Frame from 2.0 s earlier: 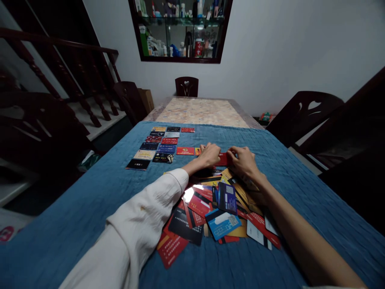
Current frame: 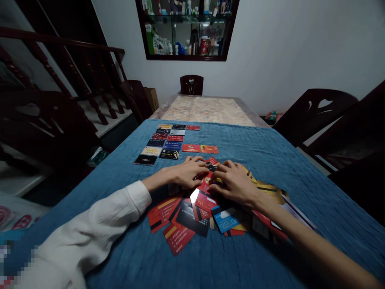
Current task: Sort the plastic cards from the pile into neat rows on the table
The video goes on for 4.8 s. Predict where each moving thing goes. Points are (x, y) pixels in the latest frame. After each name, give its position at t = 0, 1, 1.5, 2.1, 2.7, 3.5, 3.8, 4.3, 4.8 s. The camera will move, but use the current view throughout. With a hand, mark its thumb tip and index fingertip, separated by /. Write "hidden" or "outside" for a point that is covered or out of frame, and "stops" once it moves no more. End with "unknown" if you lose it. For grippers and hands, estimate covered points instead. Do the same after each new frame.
red card with yellow emblem: (207, 181) (200, 181) (199, 181) (198, 171) (194, 150) stops
left hand: (201, 182)/(209, 177) (188, 183)/(198, 177) (190, 186)/(195, 180) (190, 176)/(192, 169) (186, 155)/(186, 151) (185, 152)/(185, 149) stops
right hand: (209, 186)/(212, 182) (203, 190)/(204, 177) (205, 192)/(205, 181) (209, 178)/(204, 167) (203, 156)/(200, 150) (198, 153)/(196, 147) stops

